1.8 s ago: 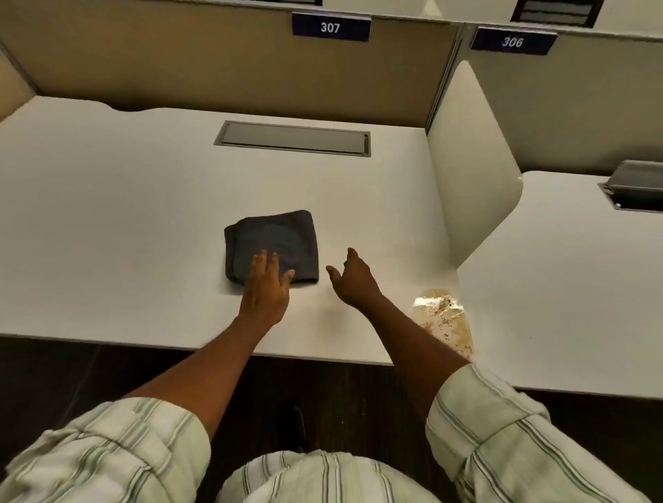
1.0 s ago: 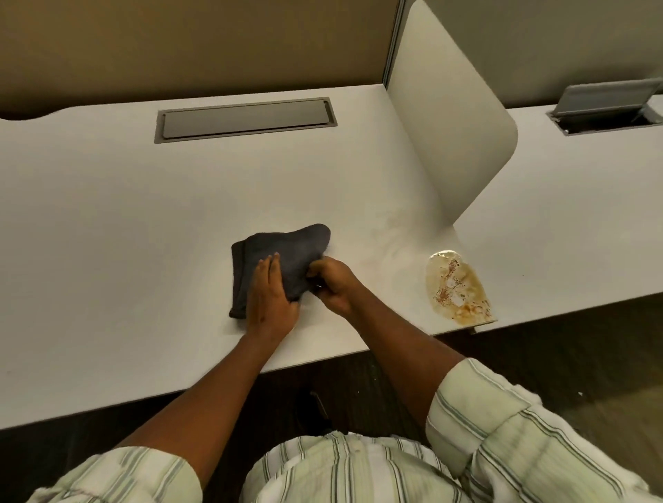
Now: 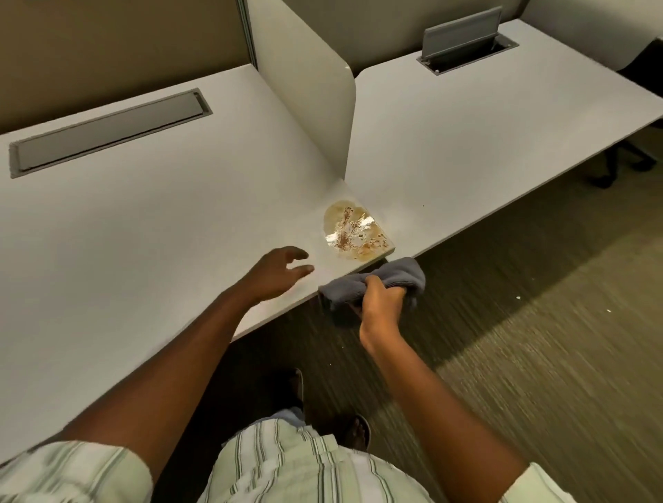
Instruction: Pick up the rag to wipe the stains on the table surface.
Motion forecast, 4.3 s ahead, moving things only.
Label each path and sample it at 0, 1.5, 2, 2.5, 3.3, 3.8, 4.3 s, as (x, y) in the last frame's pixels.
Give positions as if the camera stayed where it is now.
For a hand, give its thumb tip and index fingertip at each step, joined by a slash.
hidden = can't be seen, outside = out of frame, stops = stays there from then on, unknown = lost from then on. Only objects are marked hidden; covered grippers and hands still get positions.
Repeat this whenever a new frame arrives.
dark gray rag: (371, 286) (328, 228) (326, 232) (309, 248) (345, 208) (354, 216) (354, 211)
left hand: (314, 266)/(308, 250) (288, 192)/(288, 193) (285, 188)/(286, 187) (285, 188)/(287, 188) stops
right hand: (366, 278)/(379, 270) (295, 221)/(313, 222) (297, 226)/(313, 219) (284, 249)/(296, 219) (322, 203)/(338, 191) (336, 207)/(351, 190) (341, 211)/(353, 189)

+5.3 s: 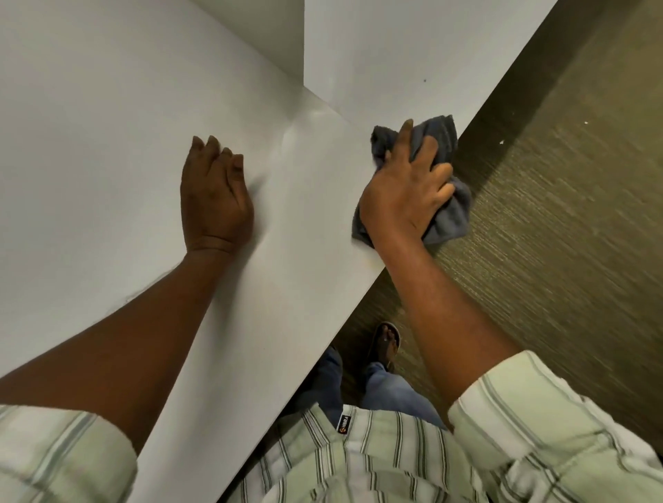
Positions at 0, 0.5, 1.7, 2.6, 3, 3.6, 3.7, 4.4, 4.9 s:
dark gray rag: (416, 178) (424, 187) (326, 180) (287, 142) (327, 131) (289, 202) (334, 189) (405, 209) (352, 210)
left hand: (228, 158)/(228, 158) (231, 160)/(229, 158) (189, 158)/(192, 149) (158, 167)/(155, 149) (164, 163)/(156, 145) (154, 165)/(148, 149) (161, 163)/(155, 145) (226, 271)/(226, 251) (91, 398)/(97, 377)
right hand: (388, 169)/(414, 132) (407, 175)/(431, 141) (285, 178)/(272, 130) (228, 152)/(209, 120) (270, 126)/(253, 102) (236, 203)/(218, 184) (290, 183)/(272, 161) (364, 215)/(360, 176) (300, 212)/(279, 176)

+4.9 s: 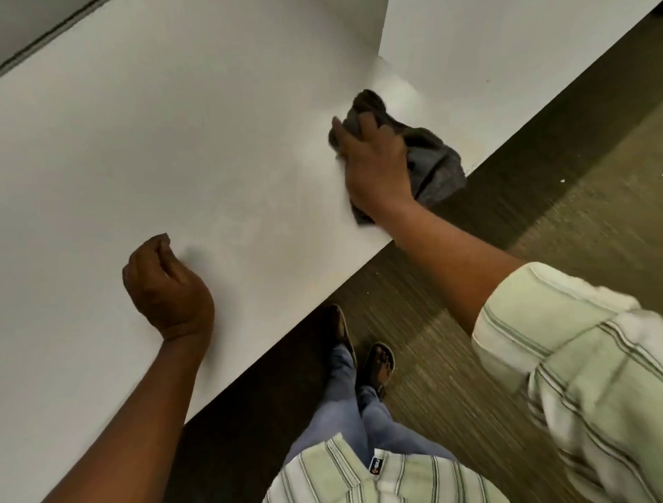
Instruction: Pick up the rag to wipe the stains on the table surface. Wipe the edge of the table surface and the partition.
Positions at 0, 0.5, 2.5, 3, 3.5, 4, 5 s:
dark gray rag: (400, 160) (316, 186) hidden (412, 159) (493, 143) (450, 261) (437, 241)
left hand: (157, 253)/(164, 244) (261, 468)/(278, 459) unknown
right hand: (354, 154)/(342, 120) (266, 199)/(243, 174) unknown

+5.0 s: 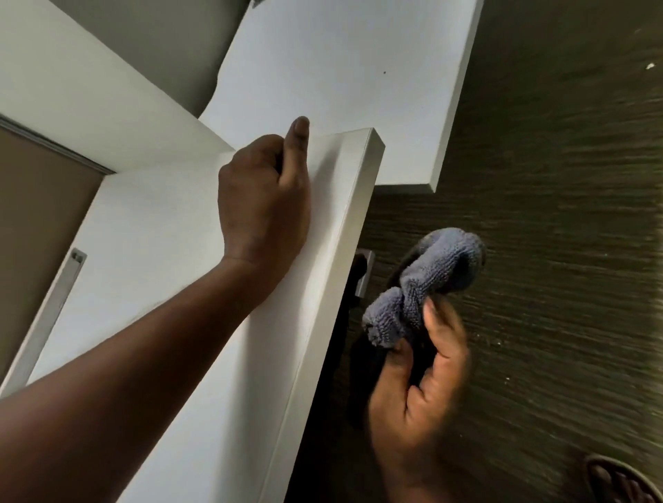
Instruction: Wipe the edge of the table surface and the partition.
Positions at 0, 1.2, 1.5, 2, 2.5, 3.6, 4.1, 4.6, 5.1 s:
dark gray rag: (414, 296) (378, 188) (365, 233) (357, 234) (355, 215) (425, 147) (403, 144) (314, 139) (278, 158)
left hand: (292, 117)/(277, 188) (289, 120)/(277, 182) (289, 123)/(279, 180) (290, 126)/(280, 171) (273, 129)/(271, 172) (279, 139)/(283, 180) (240, 154)/(271, 175) (243, 158)/(280, 168) (247, 164)/(283, 196)
right hand: (405, 333)/(417, 298) (373, 183)/(387, 154) (346, 250)/(355, 217) (333, 257)/(343, 223) (339, 198)/(354, 173) (427, 95)/(427, 79) (389, 113)/(378, 101) (308, 129)/(293, 115) (264, 148)/(248, 148)

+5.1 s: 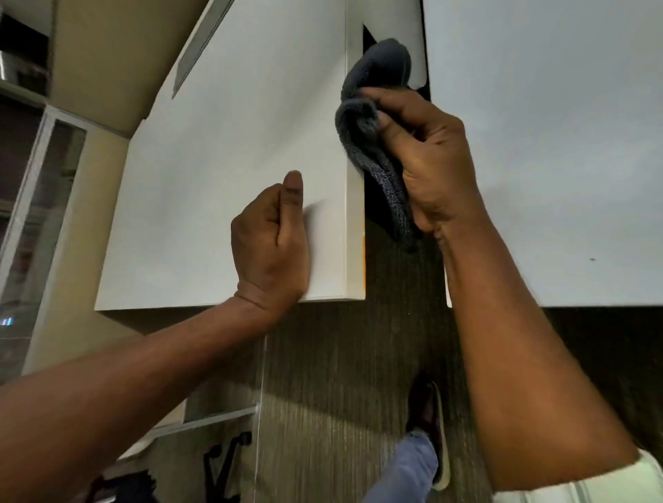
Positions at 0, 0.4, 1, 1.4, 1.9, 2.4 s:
dark gray rag: (375, 140) (361, 137) (361, 134) (362, 215) (364, 257) (342, 280)
right hand: (369, 119)/(362, 94) (343, 102)/(348, 91) (355, 114)/(357, 102) (352, 175)/(356, 159) (349, 219)/(348, 200) (330, 204)/(336, 195)

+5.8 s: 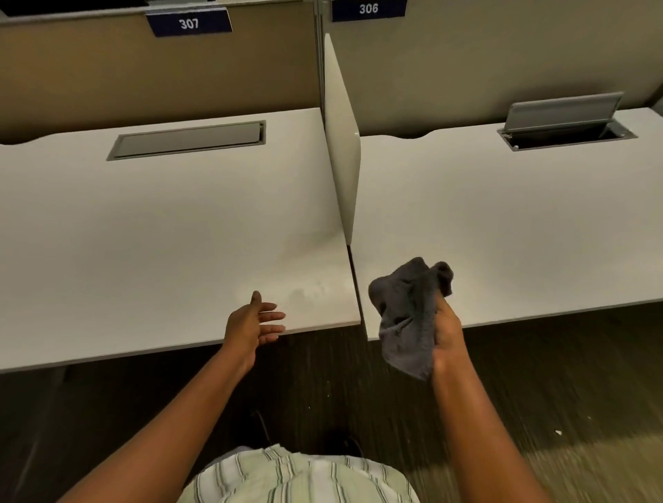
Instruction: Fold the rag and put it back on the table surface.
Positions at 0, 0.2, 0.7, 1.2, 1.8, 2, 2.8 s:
dark gray rag: (408, 313) (379, 321) (256, 332) (172, 255) (172, 230) (176, 232) (177, 227)
left hand: (253, 294)/(274, 308) (232, 294)/(251, 308) (199, 276)/(216, 293) (122, 223)/(166, 233) (129, 228)/(135, 238) (141, 232)/(143, 238) (146, 233)/(148, 230)
right hand: (412, 282)/(399, 284) (381, 299)/(381, 290) (264, 302)/(259, 298) (206, 218)/(173, 220) (202, 214)/(209, 226) (202, 219)/(209, 219) (206, 225)/(218, 220)

